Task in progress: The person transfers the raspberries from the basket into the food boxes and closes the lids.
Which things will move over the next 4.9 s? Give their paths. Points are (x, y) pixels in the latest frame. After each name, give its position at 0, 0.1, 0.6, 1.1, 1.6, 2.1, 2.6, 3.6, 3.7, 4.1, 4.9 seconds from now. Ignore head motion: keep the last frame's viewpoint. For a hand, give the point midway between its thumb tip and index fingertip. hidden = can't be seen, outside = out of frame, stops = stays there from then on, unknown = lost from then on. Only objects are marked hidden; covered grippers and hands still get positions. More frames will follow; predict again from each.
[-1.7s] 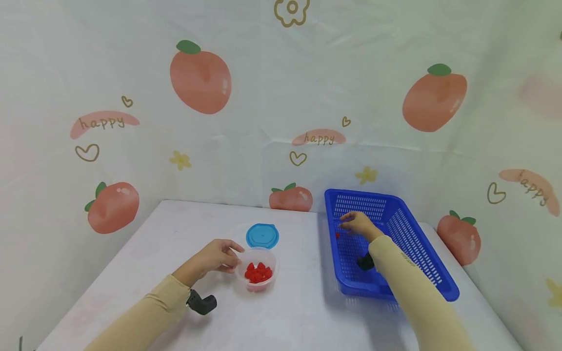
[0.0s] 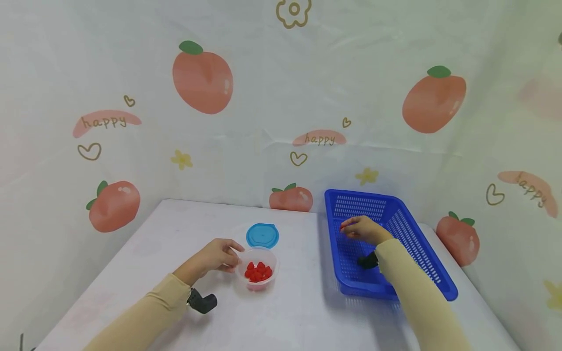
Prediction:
red raspberry: (342, 228) (344, 226) (347, 209) (333, 203) (303, 222) (277, 258) (275, 263) (274, 263) (274, 263) hidden hidden
right hand: (340, 232) (341, 229) (346, 208) (332, 204) (299, 225) (272, 260) (269, 266) stops

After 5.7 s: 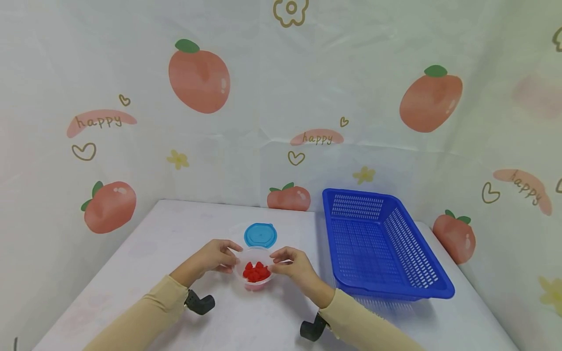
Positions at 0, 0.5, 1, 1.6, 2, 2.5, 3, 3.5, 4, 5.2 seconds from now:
blue plastic lid: (261, 235) (261, 235) (261, 235) (261, 235) (261, 235) (261, 235) (261, 235) (260, 233) (260, 227) (259, 222)
left hand: (237, 258) (235, 251) (235, 230) (239, 216) (241, 218) (243, 221) (240, 221) (240, 226) (241, 224) (239, 217)
right hand: (267, 264) (273, 251) (281, 223) (282, 218) (278, 222) (275, 223) (276, 223) (276, 226) (272, 226) (272, 218)

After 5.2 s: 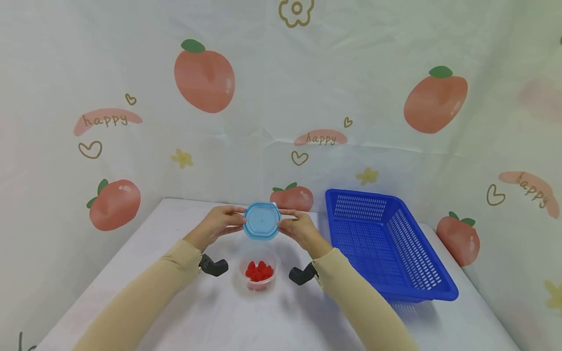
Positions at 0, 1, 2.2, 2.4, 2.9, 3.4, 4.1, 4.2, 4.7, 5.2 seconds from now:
blue plastic lid: (262, 221) (265, 230) (263, 236) (263, 241) (261, 254) (259, 260) stops
left hand: (242, 216) (244, 231) (241, 237) (240, 241) (239, 251) (238, 257) stops
right hand: (275, 218) (282, 229) (278, 235) (277, 239) (274, 255) (272, 261) stops

